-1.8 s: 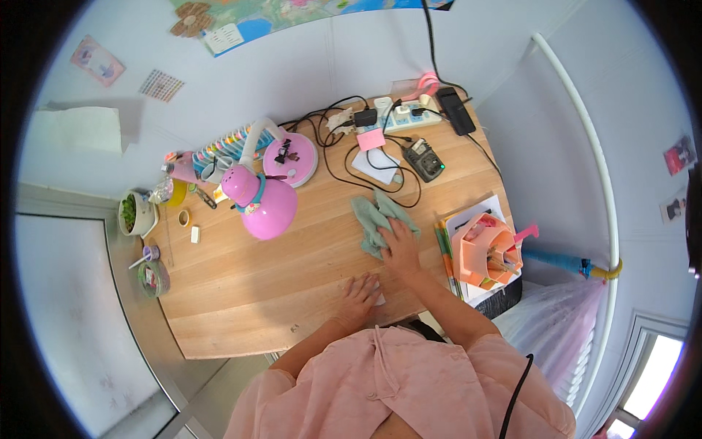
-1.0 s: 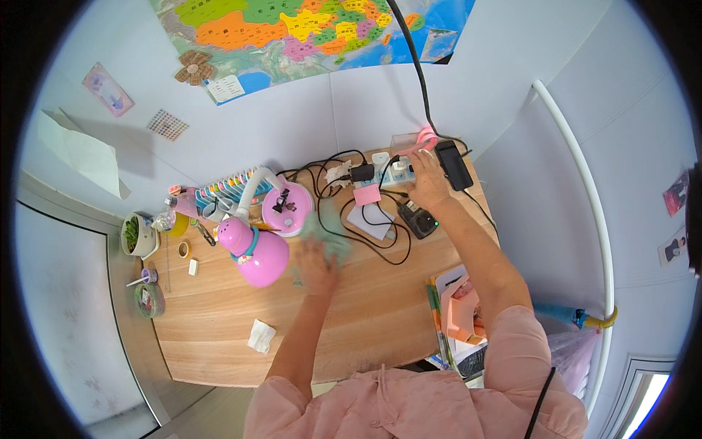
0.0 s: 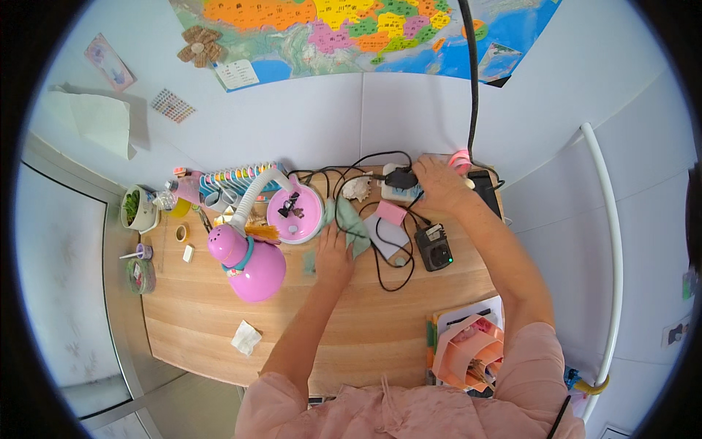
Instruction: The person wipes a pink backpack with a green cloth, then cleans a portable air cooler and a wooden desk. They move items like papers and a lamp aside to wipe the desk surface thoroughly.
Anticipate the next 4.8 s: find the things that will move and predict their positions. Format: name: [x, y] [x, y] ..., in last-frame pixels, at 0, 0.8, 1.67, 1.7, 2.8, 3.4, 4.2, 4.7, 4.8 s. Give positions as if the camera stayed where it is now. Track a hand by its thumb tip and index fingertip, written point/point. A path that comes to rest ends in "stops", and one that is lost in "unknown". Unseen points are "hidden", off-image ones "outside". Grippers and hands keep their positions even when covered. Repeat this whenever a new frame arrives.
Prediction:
green cloth: [347, 225] [304, 269] [281, 279] [283, 273] [243, 238] [243, 232] [246, 281] [320, 327] [265, 337]
pink desk lamp: [258, 247] [258, 247] [287, 242] [296, 244] [310, 250] stops
white tissue: [246, 338] [246, 338] [246, 338] [246, 338] [246, 338] [246, 338] [231, 315] [217, 316] [218, 315]
black pen: hidden hidden [255, 238] [255, 238] [207, 277] [198, 296] stops
small white cup: hidden [231, 202] [231, 202] [231, 202] [231, 202] [206, 224] [191, 244] stops
beige seashell ornament: hidden hidden [256, 219] [256, 219] [205, 248] [195, 259] stops
yellow and white sachets: hidden hidden [229, 223] [229, 223] [200, 224] [188, 234] stops
small striped eraser: hidden hidden [255, 202] [255, 202] [212, 239] [209, 250] [204, 274] stops
left hand: [350, 247]/[345, 231] [308, 291]/[301, 274] [301, 297]/[295, 279] [304, 291]/[298, 274] [252, 252]/[241, 237] [247, 242]/[238, 229] [241, 329]/[228, 315] [224, 327]/[215, 316] [224, 326]/[215, 314]
right hand: [421, 201]/[416, 170] [410, 189]/[397, 163] [328, 174]/[323, 159] [330, 175]/[325, 160] [334, 183]/[328, 163] [364, 211]/[362, 190] [250, 298]/[243, 277] [316, 348]/[307, 331] [277, 358]/[262, 343]

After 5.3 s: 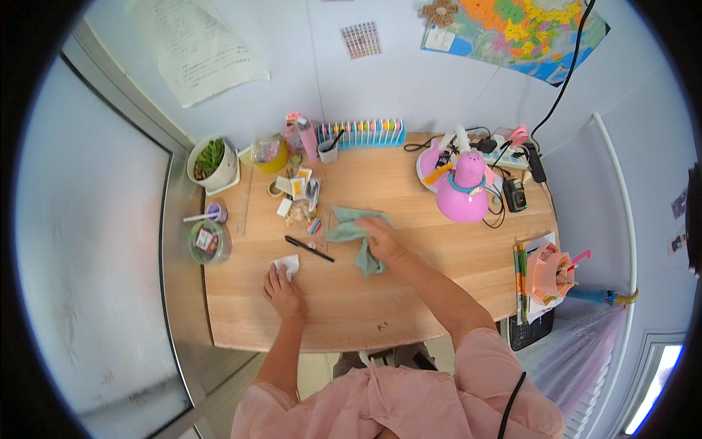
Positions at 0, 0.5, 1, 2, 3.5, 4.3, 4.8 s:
green cloth: [359, 233] [351, 204] [392, 197] [387, 175] [358, 219] [357, 229] [394, 202]
blue abacus rack with colorful beads: [362, 134] [362, 134] [360, 135] [343, 180] [375, 147] stops
pink bottle: [307, 138] [307, 138] [307, 138] [307, 138] [307, 138] [293, 134] [351, 158]
left hand: [288, 279]/[281, 268] [292, 284]/[281, 270] [346, 161]/[343, 134] [320, 186]/[323, 165] [355, 159]/[353, 142] [308, 135]/[289, 132] [363, 165]/[348, 157]
right hand: [377, 231]/[370, 212] [358, 205]/[347, 190] [393, 212]/[393, 193] [388, 185]/[389, 167] [357, 234]/[350, 214] [355, 242]/[347, 228] [385, 219]/[385, 200]

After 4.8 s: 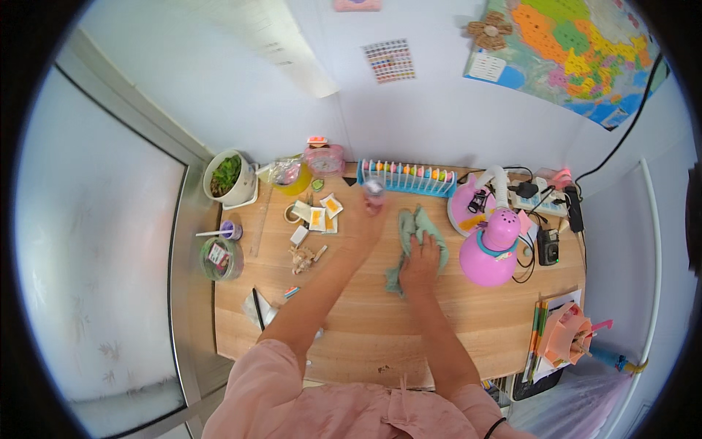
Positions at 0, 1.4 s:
green cloth: [418, 241] [345, 297]
pink bottle: [374, 194] [429, 189]
left hand: [387, 202]/[372, 190] [301, 261]/[287, 248]
right hand: [406, 258]/[408, 238] [351, 313]/[341, 300]

